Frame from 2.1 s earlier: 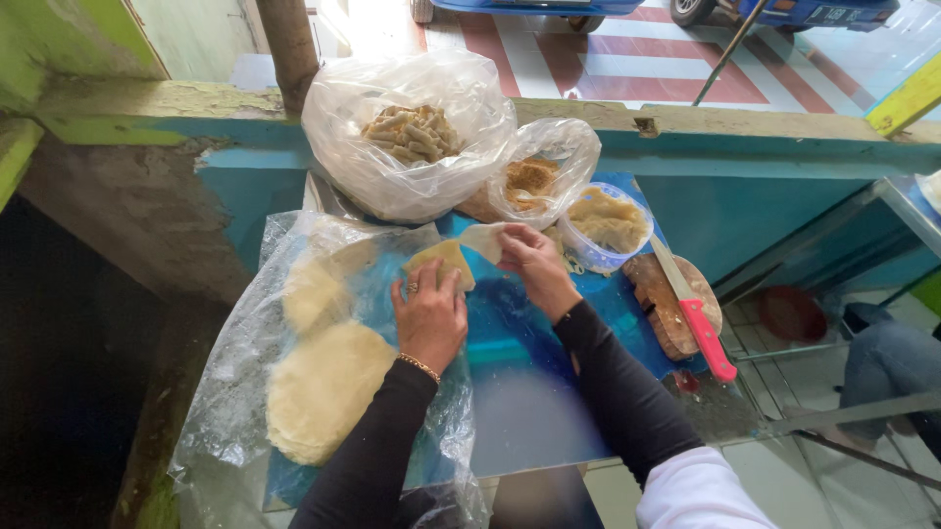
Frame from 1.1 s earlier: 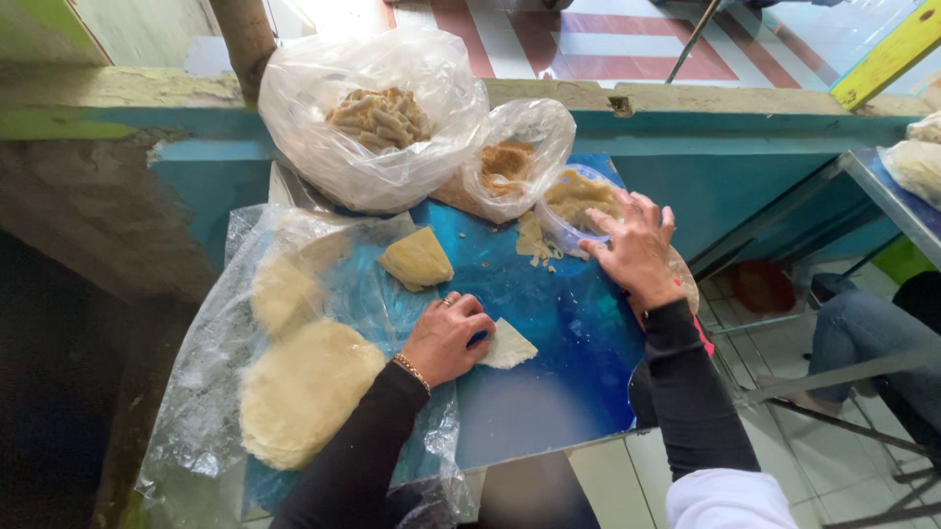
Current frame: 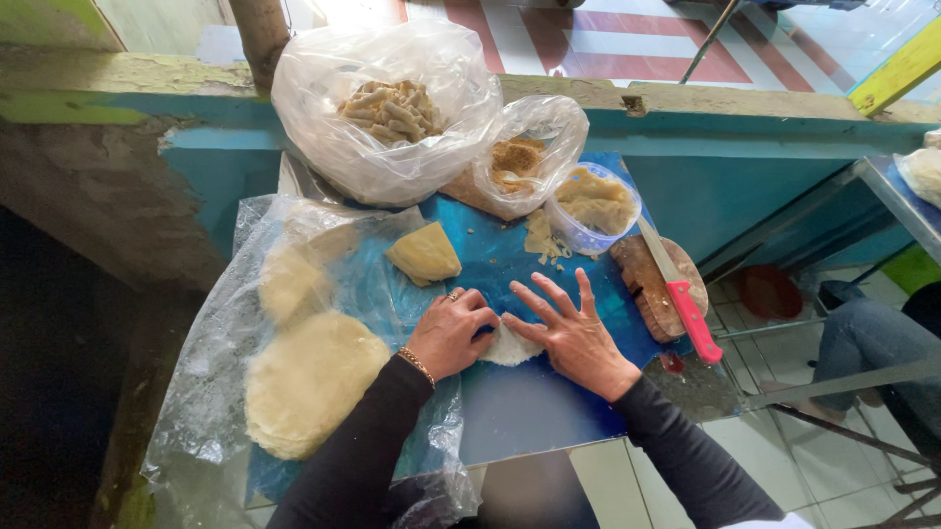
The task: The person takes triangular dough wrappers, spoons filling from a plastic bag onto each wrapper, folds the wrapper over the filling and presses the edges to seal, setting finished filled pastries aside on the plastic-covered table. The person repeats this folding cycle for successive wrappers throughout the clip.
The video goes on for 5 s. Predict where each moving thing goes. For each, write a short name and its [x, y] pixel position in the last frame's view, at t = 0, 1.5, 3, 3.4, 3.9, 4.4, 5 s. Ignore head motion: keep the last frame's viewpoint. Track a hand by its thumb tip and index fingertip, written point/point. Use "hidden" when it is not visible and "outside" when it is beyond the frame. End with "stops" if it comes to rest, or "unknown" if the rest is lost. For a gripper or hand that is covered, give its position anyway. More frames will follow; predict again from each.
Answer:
small plastic spoon: [513, 179] [513, 179] [513, 179] [525, 176] [521, 162] [543, 192] [530, 325]
left hand: [489, 339]/[492, 328] [490, 339]/[492, 329] [490, 339]/[493, 326] [490, 340]/[493, 329] [494, 342]/[496, 332] [486, 308]/[489, 301] [496, 356]/[511, 341]
right hand: [549, 330]/[505, 315] [584, 256]/[590, 240] [551, 329]/[520, 326] [535, 166]/[534, 162] [527, 158]/[524, 161] [572, 197]/[562, 204] [548, 324]/[548, 317]

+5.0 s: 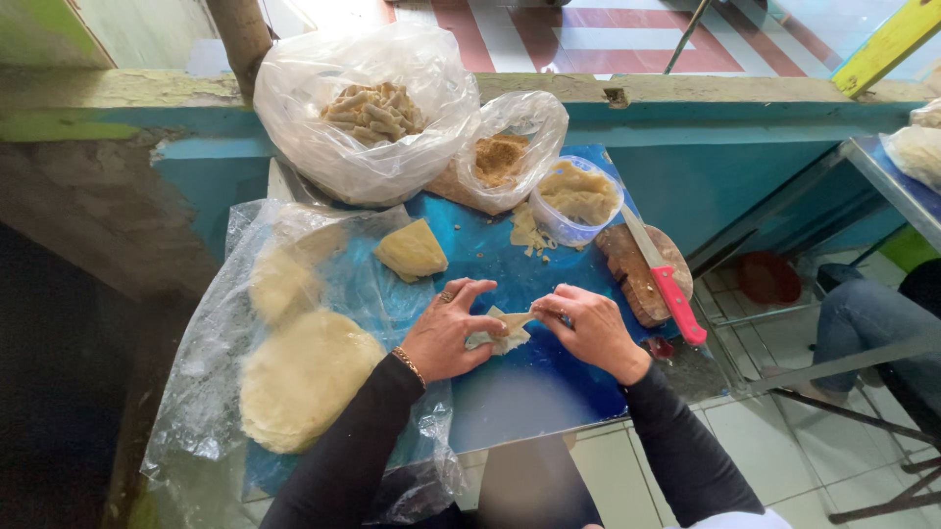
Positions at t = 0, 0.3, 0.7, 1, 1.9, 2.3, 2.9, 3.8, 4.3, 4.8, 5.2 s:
small plastic spoon: [520, 317] [523, 317] [521, 318] [531, 277] [500, 170] stops
left hand: [488, 350]/[502, 334] [490, 350]/[503, 335] [486, 348]/[493, 339] [484, 351]/[490, 339] [475, 343]/[469, 332] [470, 345]/[462, 342] [485, 345]/[485, 328] [490, 337]/[484, 330] [486, 327]/[481, 325] [489, 333]/[485, 329] [484, 319]/[482, 313]
right hand: [538, 316]/[538, 308] [547, 313]/[548, 306] [546, 311]/[548, 304] [559, 273]/[555, 272] [517, 246]/[524, 246] [521, 343]/[527, 336] [515, 353]/[514, 335] [499, 343]/[500, 335] [506, 333]/[501, 327] [499, 327]/[507, 318] [498, 327]/[499, 320]

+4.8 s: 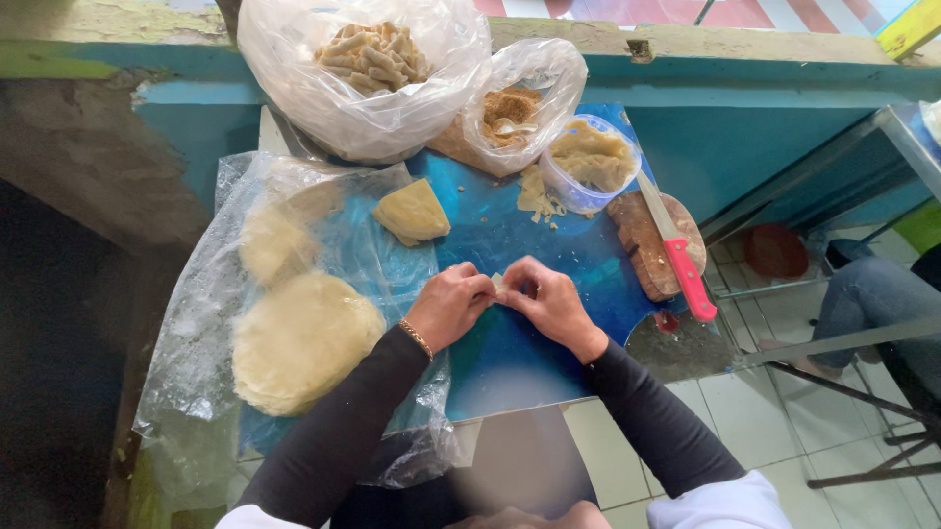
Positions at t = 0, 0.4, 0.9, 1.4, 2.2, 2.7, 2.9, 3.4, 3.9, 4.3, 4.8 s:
triangular dough wrapper: [498, 288] [495, 284] [496, 283] [497, 281] [517, 146] hidden hidden hidden hidden hidden hidden
triangular dough wrapper: hidden hidden hidden hidden hidden hidden [414, 212] [414, 212] [412, 210] [438, 220] [494, 180]
left hand: [490, 300]/[487, 296] [486, 285]/[483, 279] [492, 297]/[483, 281] [491, 285]/[488, 276] [483, 268]/[485, 259] [481, 268]/[485, 261] [478, 272]/[483, 263] [459, 264]/[460, 257] [448, 255]/[447, 249] [434, 244]/[427, 207] [429, 237]/[422, 214]
right hand: [500, 294]/[509, 285] [499, 294]/[501, 287] [506, 288]/[513, 282] [506, 291]/[507, 276] [527, 163]/[518, 147] [456, 115]/[454, 105] [437, 225]/[432, 203] [433, 228]/[431, 210] [434, 210]/[435, 204] [441, 204]/[439, 198] [520, 167]/[506, 165]

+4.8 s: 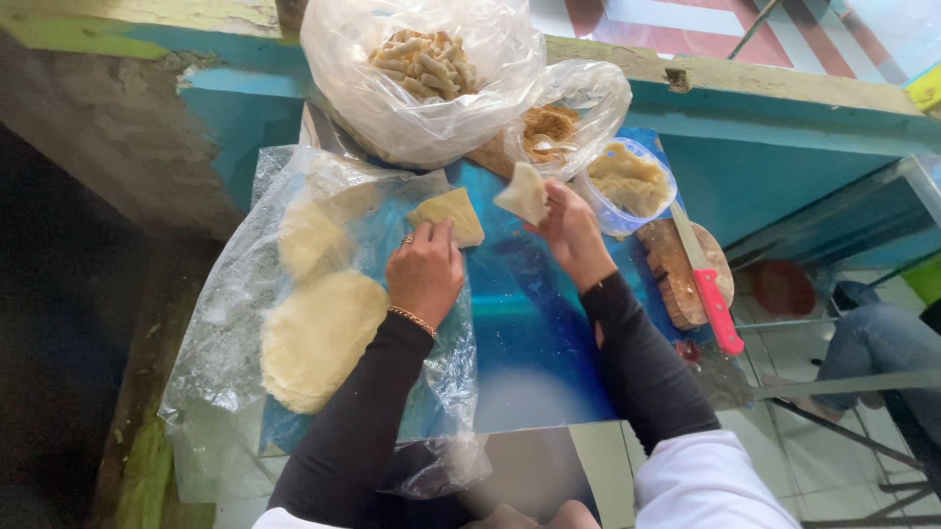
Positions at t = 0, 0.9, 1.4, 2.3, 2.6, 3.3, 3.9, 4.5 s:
triangular dough wrapper: [522, 194] [528, 319] [528, 319] [526, 318] [521, 320] [522, 321] [526, 322] [531, 324]
left hand: [455, 244]/[450, 221] [502, 312]/[504, 306] [504, 313]/[505, 307] [499, 311]/[501, 303] [500, 312]/[502, 302] [501, 311]/[504, 302] stops
right hand: [550, 183]/[536, 180] [611, 245]/[624, 209] [597, 235]/[608, 210] [563, 297]/[531, 273] [554, 314]/[521, 289] [562, 321]/[523, 302] [625, 146]/[624, 126] [537, 147]/[556, 144]

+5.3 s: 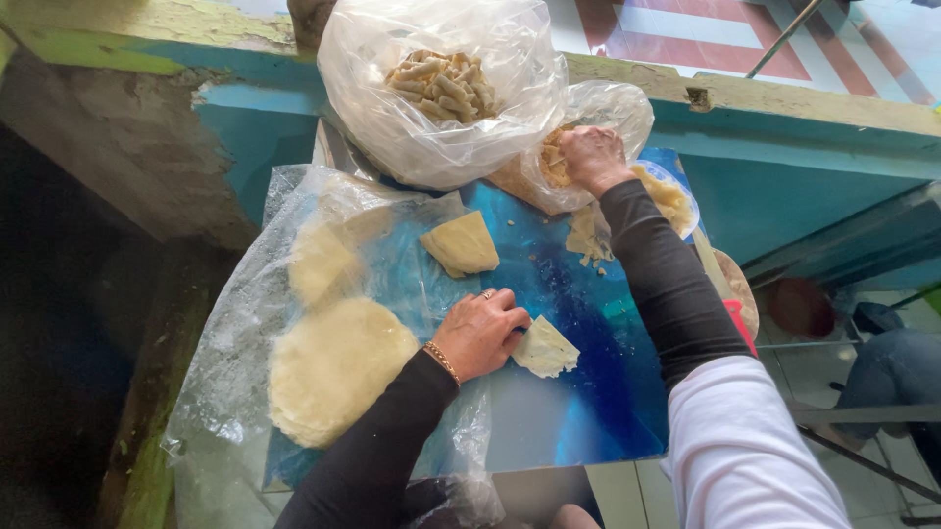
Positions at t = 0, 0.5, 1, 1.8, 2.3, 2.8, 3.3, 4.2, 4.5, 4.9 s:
small plastic spoon: hidden [589, 149] [563, 319] [556, 341] [557, 342] [587, 255] [563, 161] [565, 168] stops
left hand: [514, 338]/[521, 328] [520, 321]/[515, 319] [530, 323]/[532, 308] [529, 339]/[547, 307] [540, 344]/[557, 301] [517, 356]/[518, 343] [540, 360]/[538, 353] [501, 351]/[490, 337] [506, 344]/[501, 341] [518, 349]/[523, 328]
right hand: [566, 146]/[564, 144] [602, 141]/[603, 143] [587, 315]/[579, 311] [576, 342]/[570, 329] [583, 347]/[570, 330] [615, 256]/[604, 256] [566, 153]/[577, 154] [561, 350]/[568, 346] [558, 347]/[568, 338] [558, 357]/[559, 341]

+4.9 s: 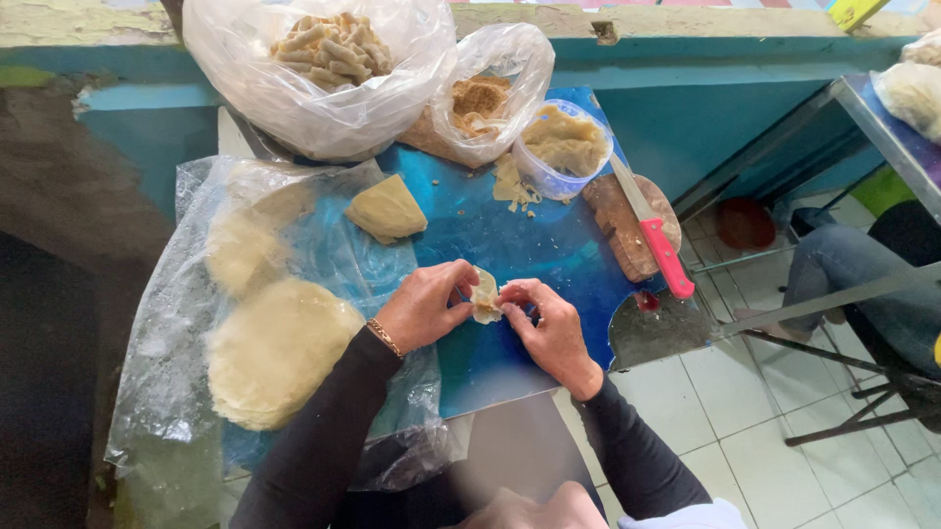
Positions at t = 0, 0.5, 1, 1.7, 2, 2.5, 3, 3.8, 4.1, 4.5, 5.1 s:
triangular dough wrapper: [484, 297] [485, 296] [482, 284] [479, 287] [477, 281] [480, 282] [482, 280] [479, 275] [470, 268] [480, 204] hidden
left hand: [469, 306]/[470, 285] [475, 324]/[474, 307] [477, 301]/[471, 297] [469, 287]/[468, 281] [478, 299]/[473, 293] [473, 282]/[467, 281] [475, 291]/[471, 290] [473, 284]/[468, 281] [461, 268]/[466, 251] [447, 250]/[454, 239] [461, 260]/[465, 256]
right hand: [507, 306]/[505, 290] [496, 324]/[489, 297] [490, 302]/[488, 294] [488, 311]/[487, 299] [483, 288]/[485, 281] [487, 294]/[489, 287] [489, 294]/[493, 282] [496, 281]/[488, 271] [485, 291]/[478, 260] [485, 214]/[480, 192] [403, 213]/[404, 190]

